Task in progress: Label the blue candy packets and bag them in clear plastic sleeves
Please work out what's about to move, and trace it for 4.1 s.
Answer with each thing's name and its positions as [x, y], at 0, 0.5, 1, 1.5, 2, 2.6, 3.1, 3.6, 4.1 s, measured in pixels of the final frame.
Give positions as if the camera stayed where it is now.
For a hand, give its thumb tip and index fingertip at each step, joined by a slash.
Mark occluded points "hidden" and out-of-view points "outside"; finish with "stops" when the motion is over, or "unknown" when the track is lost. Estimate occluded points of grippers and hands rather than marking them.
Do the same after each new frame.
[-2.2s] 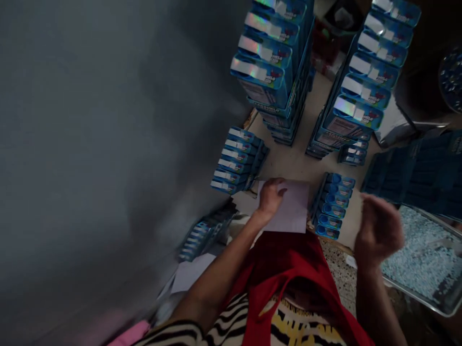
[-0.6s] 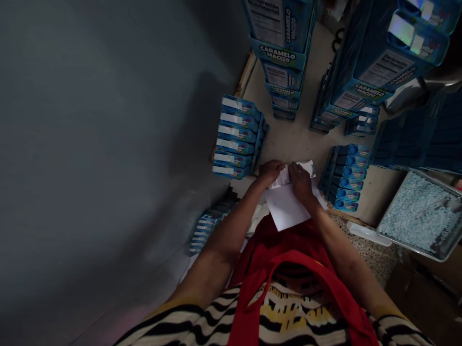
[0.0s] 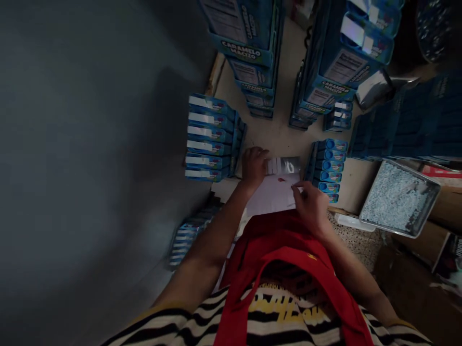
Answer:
holographic label strip: [287, 183] [324, 161] [329, 145] [327, 144] [327, 145] [332, 144] stops
holographic label strip: hidden hidden [334, 168] [332, 166] [335, 163] [340, 161] [328, 164] [327, 155] [327, 155]
left hand: [270, 158]/[272, 155] [322, 161]/[313, 161] [326, 142]/[317, 147] [322, 140]/[314, 145] [322, 141]/[315, 147] [325, 147]/[318, 152] [326, 160]/[316, 166] [323, 151]/[316, 156] [324, 151]/[317, 156]
right hand: [294, 186]/[293, 187] [333, 162]/[333, 168] [339, 142]/[337, 149] [336, 141]/[335, 148] [334, 143]/[342, 146] [352, 136]/[352, 142] [336, 159]/[348, 154] [335, 152]/[346, 151] [336, 151]/[348, 150]

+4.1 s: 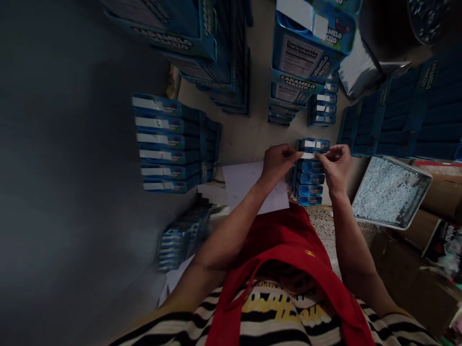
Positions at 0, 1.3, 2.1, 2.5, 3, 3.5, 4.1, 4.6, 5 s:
white label backing sheet: [253, 186] [259, 187] [254, 193] [254, 208] [254, 191] [251, 186] stops
holographic label strip: hidden hidden hidden hidden [264, 180] [271, 190] [303, 183] [307, 166] [309, 165]
holographic label strip: hidden hidden hidden hidden hidden [271, 218] [310, 207] [315, 186] [318, 182]
left hand: [304, 153]/[297, 158] [258, 161]/[249, 153] [254, 172]/[256, 174] [255, 175]/[253, 179] [256, 168]/[258, 171] [247, 169]/[262, 172] [295, 180]/[291, 181] [302, 163]/[297, 164] [302, 162]/[293, 159]
right hand: [318, 152]/[331, 150] [297, 168]/[298, 162] [266, 169]/[260, 167] [265, 178]/[256, 168] [268, 186]/[266, 182] [269, 196]/[277, 193] [311, 183]/[313, 186] [315, 164]/[316, 170] [315, 164]/[328, 166]

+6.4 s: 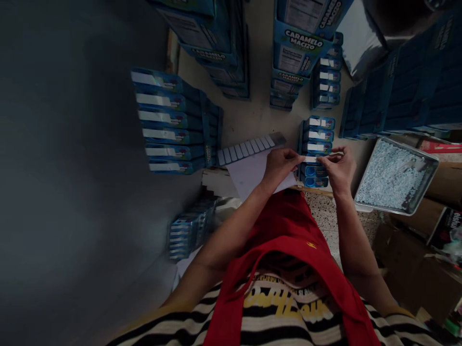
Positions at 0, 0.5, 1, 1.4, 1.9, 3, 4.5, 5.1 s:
white label backing sheet: [255, 168] [255, 168] [261, 173] [255, 192] [248, 198] [251, 200] [250, 169] [250, 169]
holographic label strip: hidden hidden hidden hidden hidden [257, 163] [304, 184] [308, 171]
left hand: [305, 157]/[300, 160] [292, 148]/[288, 147] [269, 146]/[268, 150] [267, 154]/[264, 162] unknown
right hand: [318, 154]/[332, 151] [321, 156]/[331, 156] [307, 154]/[304, 151] [274, 149]/[269, 140] [274, 167]/[263, 156] [275, 176]/[268, 171] [312, 180]/[314, 184] [319, 168]/[319, 173]

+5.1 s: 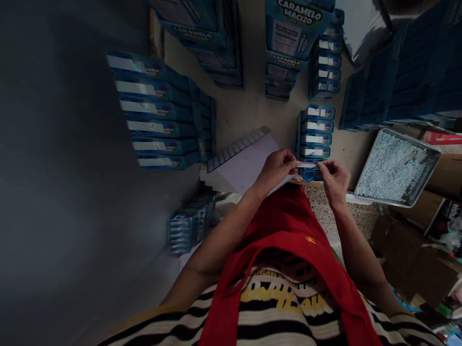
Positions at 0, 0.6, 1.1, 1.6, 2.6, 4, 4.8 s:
white label backing sheet: [248, 161] [248, 161] [261, 172] [262, 180] [248, 169] [247, 161] [247, 161]
holographic label strip: hidden hidden hidden hidden [289, 171] [308, 177] [311, 177]
left hand: [300, 163]/[294, 163] [295, 156]/[288, 148] [263, 142]/[260, 136] [263, 147]/[264, 153] [266, 132]/[265, 132] [304, 177]/[299, 178] [296, 159]/[292, 163]
right hand: [318, 161]/[318, 167] [323, 163]/[331, 160] [322, 162]/[324, 158] [276, 146]/[267, 139] [299, 175]/[300, 178] [318, 173]/[316, 176] [324, 172]/[327, 168]

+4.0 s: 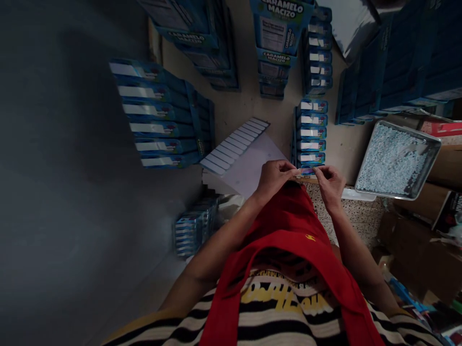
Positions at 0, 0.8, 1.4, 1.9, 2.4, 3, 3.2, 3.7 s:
white label backing sheet: [245, 160] [245, 160] [245, 160] [243, 153] [255, 159] [228, 225] hidden hidden
tray of six blue candy packets: [311, 138] [311, 138] [339, 72] [346, 18] stops
left hand: [301, 171]/[297, 172] [293, 154]/[290, 159] [325, 83]/[317, 71] [288, 125]/[290, 123] [258, 157]/[247, 127] [225, 225]/[222, 216] unknown
right hand: [315, 166]/[314, 170] [321, 165]/[324, 162] [352, 82]/[342, 73] [342, 91]/[344, 85] [309, 142]/[308, 139] [272, 192]/[270, 187] [263, 185]/[260, 181] [286, 198]/[285, 195]

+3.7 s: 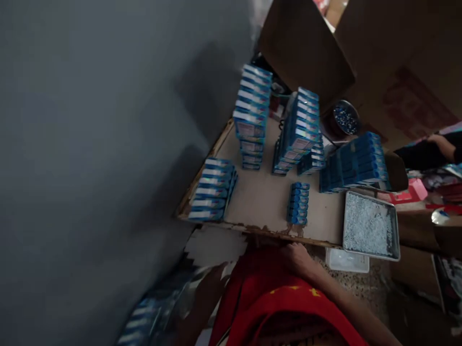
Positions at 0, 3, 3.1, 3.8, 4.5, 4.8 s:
full holographic label sheet: hidden [391, 73] [378, 92] [296, 208] [325, 225] [333, 223]
right hand: [284, 258]/[282, 256] [415, 99]/[407, 103] [404, 104]/[402, 107] [331, 193]/[328, 188] [346, 200]/[343, 191] [341, 215]/[334, 207]

